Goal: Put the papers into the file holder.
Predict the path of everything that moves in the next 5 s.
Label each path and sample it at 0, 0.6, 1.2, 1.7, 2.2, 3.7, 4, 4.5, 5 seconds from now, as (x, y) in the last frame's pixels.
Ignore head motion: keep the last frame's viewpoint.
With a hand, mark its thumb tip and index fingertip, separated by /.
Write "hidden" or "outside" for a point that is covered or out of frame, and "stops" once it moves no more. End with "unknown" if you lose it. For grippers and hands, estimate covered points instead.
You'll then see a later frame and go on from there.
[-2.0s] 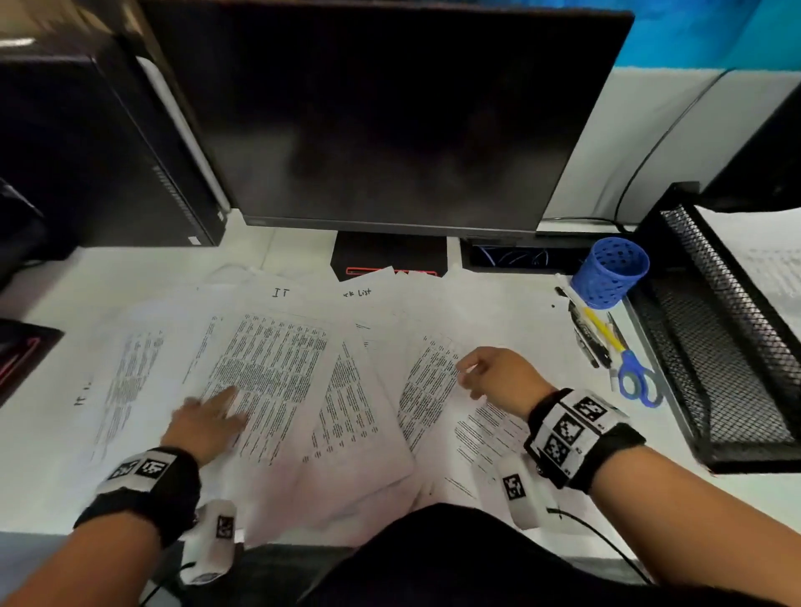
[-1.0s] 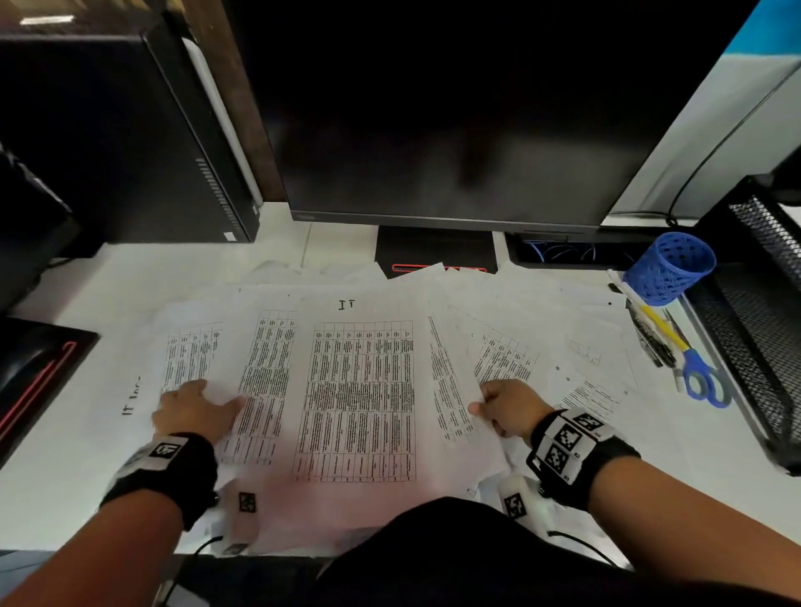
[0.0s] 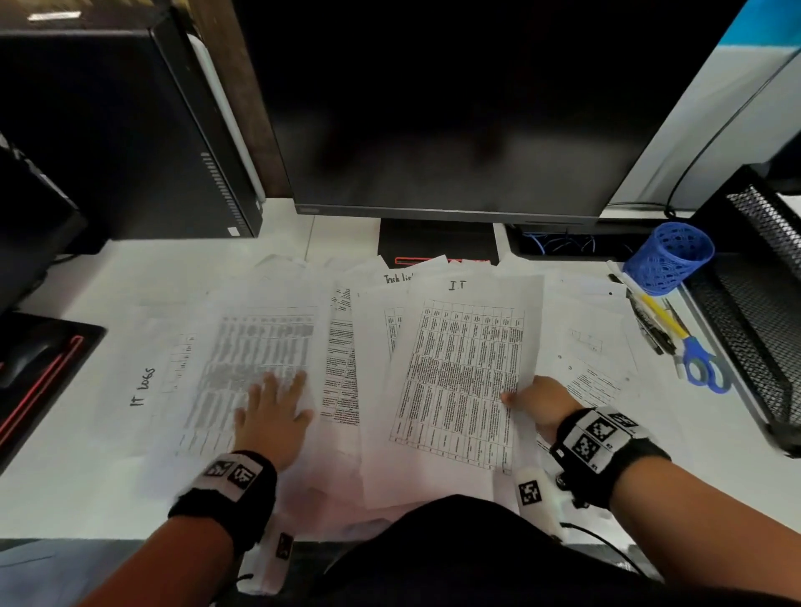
paper stack headed "IT": (458, 382) (488, 379) (568, 372) (577, 368) (580, 366) (477, 353) (441, 386) (422, 394) (413, 391)
left hand: (307, 407)/(298, 368) (293, 396)/(245, 365) (220, 361)/(221, 357) (354, 326)/(366, 324) (382, 339)/(373, 325) (331, 334)/(310, 329) (369, 356)/(346, 363) (377, 393)/(359, 376) (362, 401)/(353, 391)
right hand: (500, 394)/(510, 405) (532, 386)/(537, 391) (618, 385)/(626, 387) (611, 395)/(615, 399) (597, 379)/(606, 392) (508, 375)/(512, 368) (478, 376)/(484, 373) (508, 356)/(521, 353) (545, 362)/(546, 369)

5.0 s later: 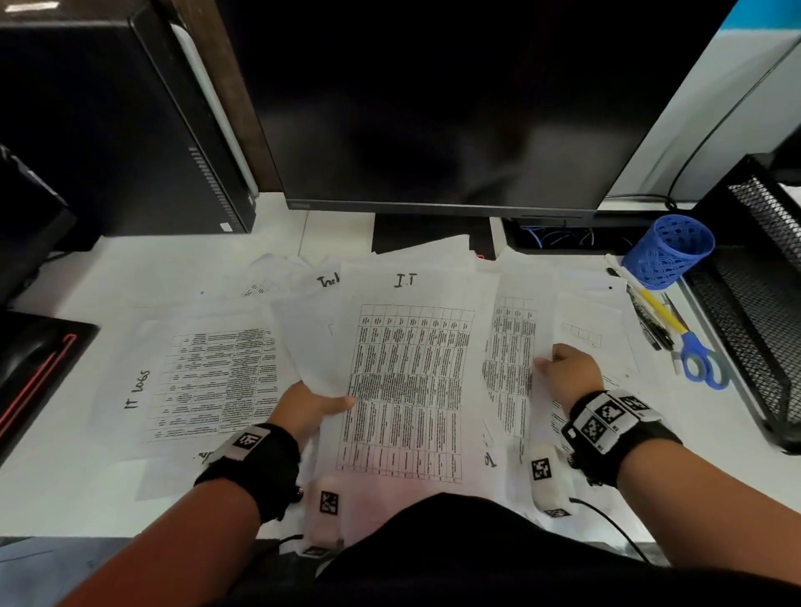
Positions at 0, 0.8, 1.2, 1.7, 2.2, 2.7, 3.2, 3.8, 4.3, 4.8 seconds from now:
paper stack headed "IT": (407, 388) (411, 396) (432, 333) (447, 262) (449, 262) (445, 255) (446, 266) (447, 276) (519, 237) hidden
left hand: (355, 399)/(346, 388) (368, 385)/(357, 356) (368, 333)/(363, 319) (400, 275)/(364, 246) (405, 249)/(343, 206) (391, 254)/(365, 227) (372, 256)/(363, 233) (388, 289)/(379, 270) (475, 257)/(457, 223) unknown
right hand: (540, 359)/(542, 366) (581, 307)/(578, 323) (530, 302)/(522, 317) (513, 272)/(525, 237) (514, 247)/(546, 211) (555, 162)/(562, 153) (515, 262)/(516, 231) (520, 302)/(509, 276) (627, 292)/(612, 280) unknown

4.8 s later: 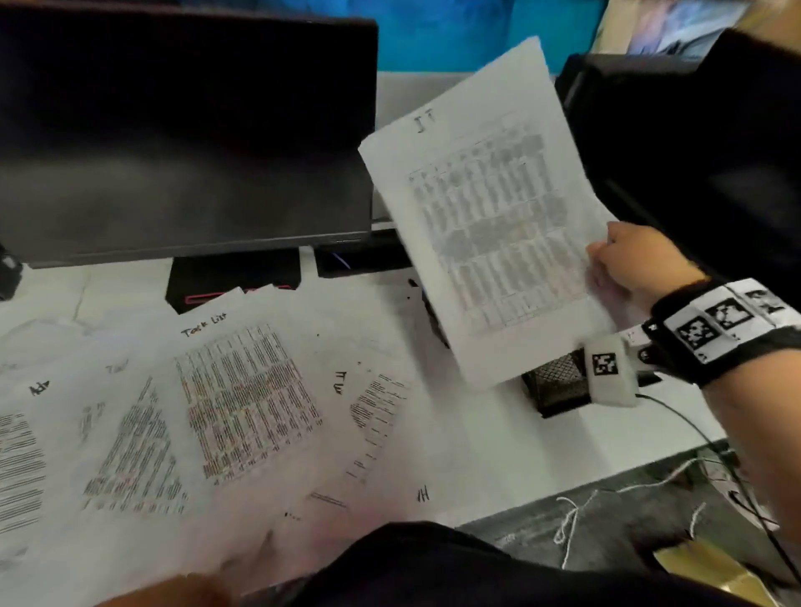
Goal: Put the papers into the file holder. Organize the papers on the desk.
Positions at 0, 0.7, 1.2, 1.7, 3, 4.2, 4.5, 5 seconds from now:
paper stack headed "Task List": (248, 400) (248, 400) (248, 400) (248, 400) (184, 414) (144, 467) (134, 471) (137, 482)

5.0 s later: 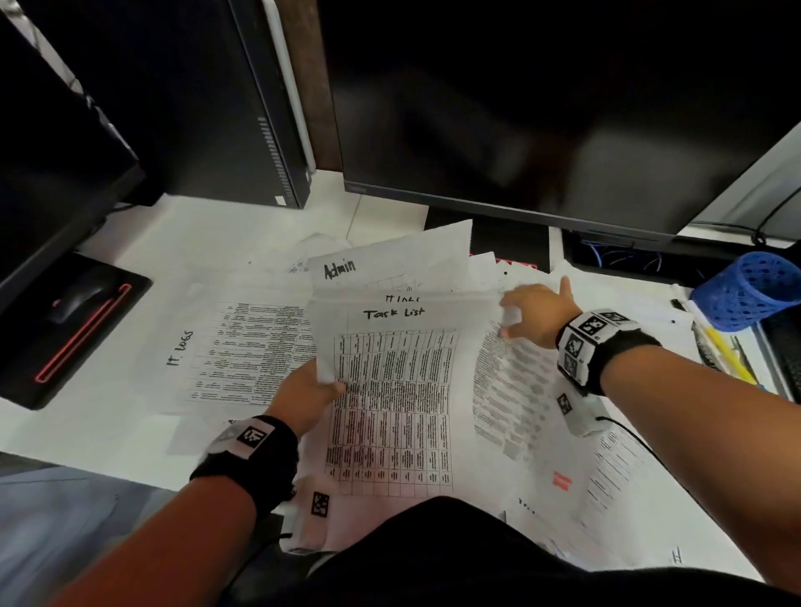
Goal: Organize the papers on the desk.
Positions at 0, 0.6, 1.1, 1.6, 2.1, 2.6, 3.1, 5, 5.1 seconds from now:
paper stack headed "Task List": (392, 407) (398, 370) (420, 386) (424, 395) (408, 369) (422, 340) (478, 293) hidden hidden
left hand: (346, 379)/(345, 362) (353, 360)/(349, 335) (363, 374)/(355, 353) (368, 381)/(367, 362) (350, 356)/(354, 327) (362, 334)/(354, 300) (399, 285)/(367, 244) unknown
right hand: (501, 327)/(498, 306) (542, 323)/(553, 323) (566, 358)/(582, 362) (576, 370)/(567, 374) (580, 322)/(571, 335) (535, 307)/(530, 304) (544, 303)/(599, 261) unknown

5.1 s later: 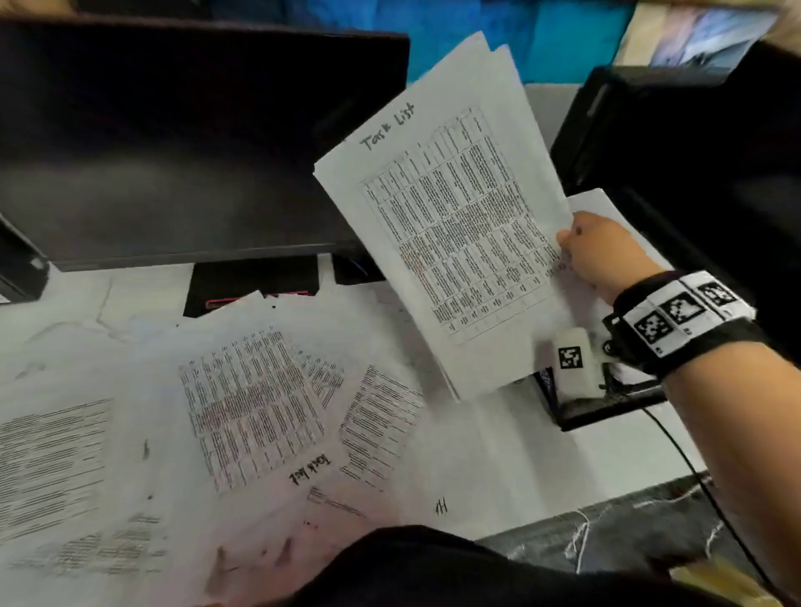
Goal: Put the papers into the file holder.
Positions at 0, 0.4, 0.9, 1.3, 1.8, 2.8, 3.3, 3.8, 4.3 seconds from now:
paper stack with upside-down "Task list" label: (250, 407) (250, 407) (250, 407) (250, 407) (250, 407) (225, 395) (336, 383) (327, 389) (336, 387)
papers labeled "IT Logs": (44, 466) (44, 466) (44, 466) (44, 466) (44, 466) (44, 466) (57, 479) (115, 519) (100, 485)

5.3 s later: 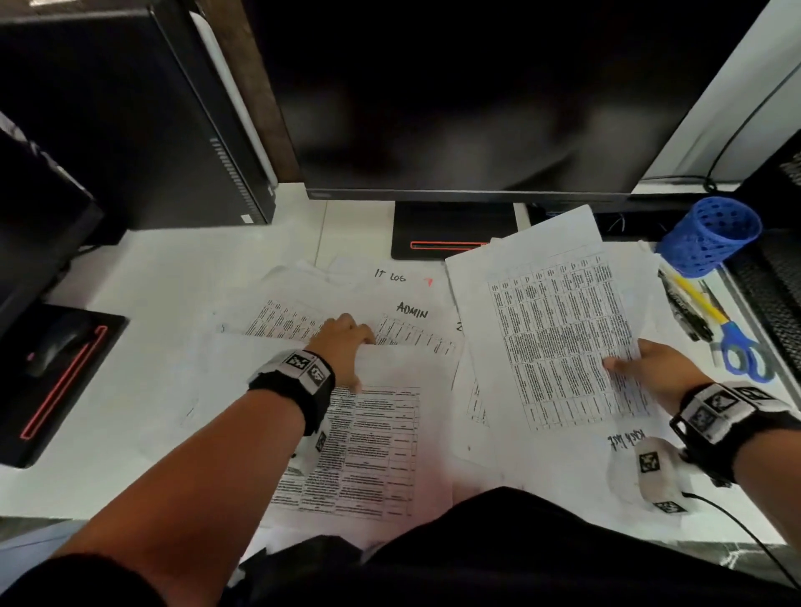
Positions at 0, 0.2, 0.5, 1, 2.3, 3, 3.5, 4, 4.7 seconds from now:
paper stack with upside-down "Task list" label: (566, 344) (564, 344) (577, 324) (637, 273) (492, 342) (512, 340) (515, 342) (512, 344) (513, 336)
papers labeled "IT Logs": (338, 451) (347, 457) (349, 414) (384, 333) hidden hidden hidden hidden hidden
paper stack labeled "Admin": hidden hidden hidden hidden (338, 427) (294, 410) (206, 306) (360, 422) (296, 335)
left hand: (363, 392)/(373, 342) (368, 394)/(369, 365) (357, 339)/(352, 319) (323, 284)/(316, 283) (292, 410)/(273, 418) (229, 398)/(188, 389) (115, 262)/(110, 241) (332, 355)/(304, 337) (240, 287)/(240, 273)
right hand: (604, 360)/(603, 355) (600, 357)/(603, 354) (609, 341)/(617, 339) (646, 315)/(631, 292) (516, 356)/(546, 358) (539, 353)/(565, 362) (534, 355)/(563, 356) (536, 364)/(550, 360) (542, 357)/(573, 347)

